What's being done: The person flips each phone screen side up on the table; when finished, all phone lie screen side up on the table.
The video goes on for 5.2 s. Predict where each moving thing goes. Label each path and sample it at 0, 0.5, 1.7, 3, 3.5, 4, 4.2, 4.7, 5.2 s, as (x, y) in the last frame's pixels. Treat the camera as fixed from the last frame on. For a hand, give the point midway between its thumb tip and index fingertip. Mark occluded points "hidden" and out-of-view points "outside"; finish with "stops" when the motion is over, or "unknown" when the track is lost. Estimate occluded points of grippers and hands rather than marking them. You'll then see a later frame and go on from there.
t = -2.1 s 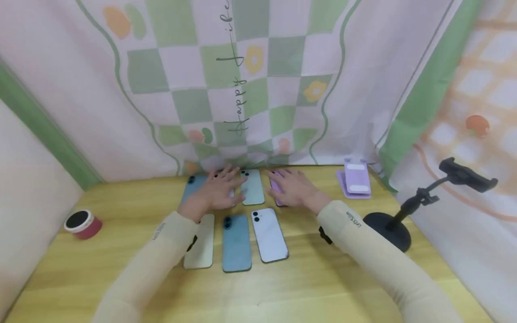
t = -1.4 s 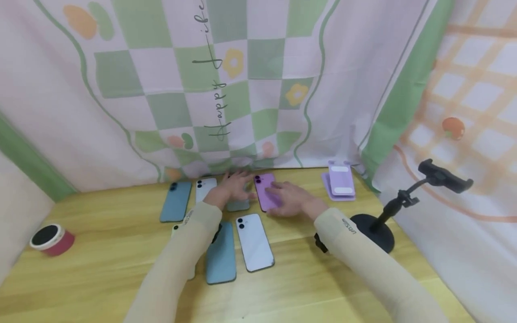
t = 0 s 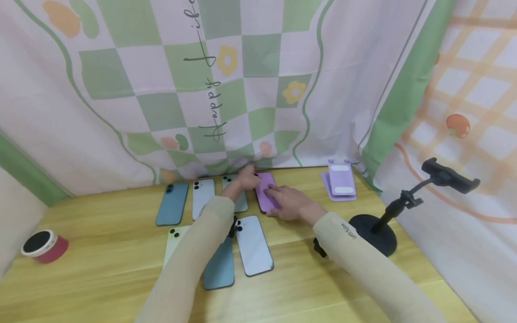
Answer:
left hand: (267, 172) (268, 176) (274, 170) (276, 188) unknown

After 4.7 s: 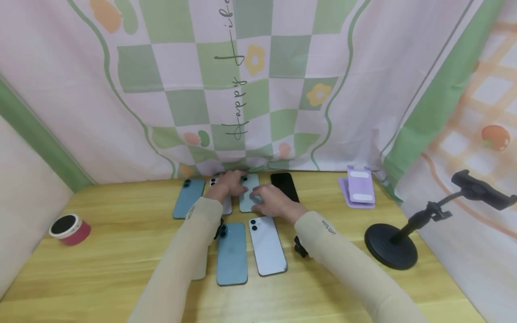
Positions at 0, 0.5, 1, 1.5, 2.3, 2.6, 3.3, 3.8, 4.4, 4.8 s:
left hand: (258, 181) (256, 176) (252, 174) (252, 178) (248, 172) (255, 170) (264, 176) (258, 182) (258, 189) (257, 187)
right hand: (261, 203) (260, 206) (261, 203) (262, 203) (268, 183) (268, 185) (270, 193) (274, 195) (272, 200) (271, 201)

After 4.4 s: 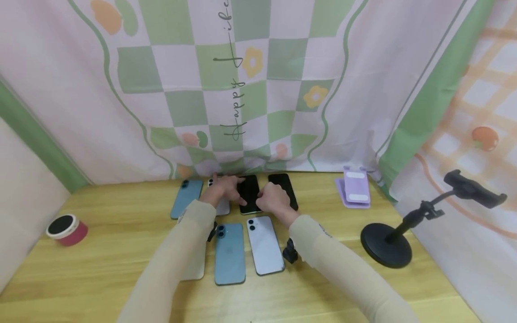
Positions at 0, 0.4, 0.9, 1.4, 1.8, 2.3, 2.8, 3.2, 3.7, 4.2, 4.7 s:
left hand: (256, 189) (255, 187) (230, 186) (227, 186) (226, 180) (222, 177) (221, 182) (220, 180) (221, 178) (233, 179) (242, 173)
right hand: (269, 201) (269, 201) (234, 208) (231, 211) (230, 209) (232, 209) (231, 209) (230, 203) (233, 192) (237, 193) (242, 199)

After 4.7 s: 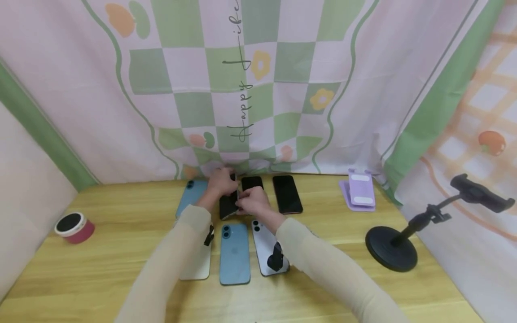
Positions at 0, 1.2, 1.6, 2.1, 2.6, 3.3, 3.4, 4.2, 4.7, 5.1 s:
left hand: (247, 175) (233, 194) (230, 186) (202, 185) (204, 187) (198, 178) (198, 177) (196, 186) (197, 179) (201, 176)
right hand: (247, 200) (242, 207) (237, 204) (210, 205) (197, 205) (201, 209) (201, 209) (202, 209) (207, 195) (208, 195)

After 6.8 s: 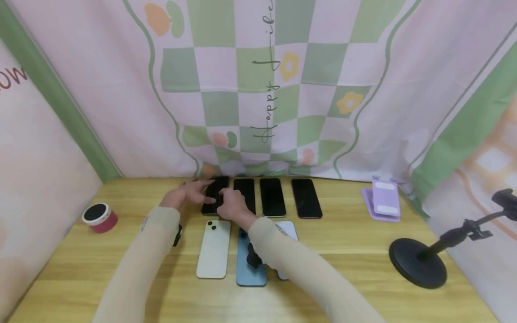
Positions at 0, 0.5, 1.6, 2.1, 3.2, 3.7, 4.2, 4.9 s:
left hand: (226, 188) (224, 188) (277, 217) (287, 233) (290, 223) (289, 225) (287, 225) (291, 221)
right hand: (231, 200) (229, 203) (282, 232) (300, 269) (298, 268) (298, 267) (300, 254) (312, 244)

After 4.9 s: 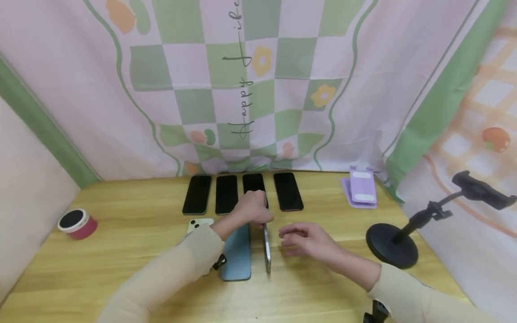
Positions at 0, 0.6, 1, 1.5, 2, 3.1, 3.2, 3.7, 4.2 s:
left hand: (272, 215) (289, 212) (291, 216) (280, 234) (279, 239) (246, 235) (245, 235) (242, 230) (244, 220)
right hand: (293, 236) (296, 236) (296, 244) (295, 246) (290, 258) (255, 268) (252, 267) (249, 267) (248, 265)

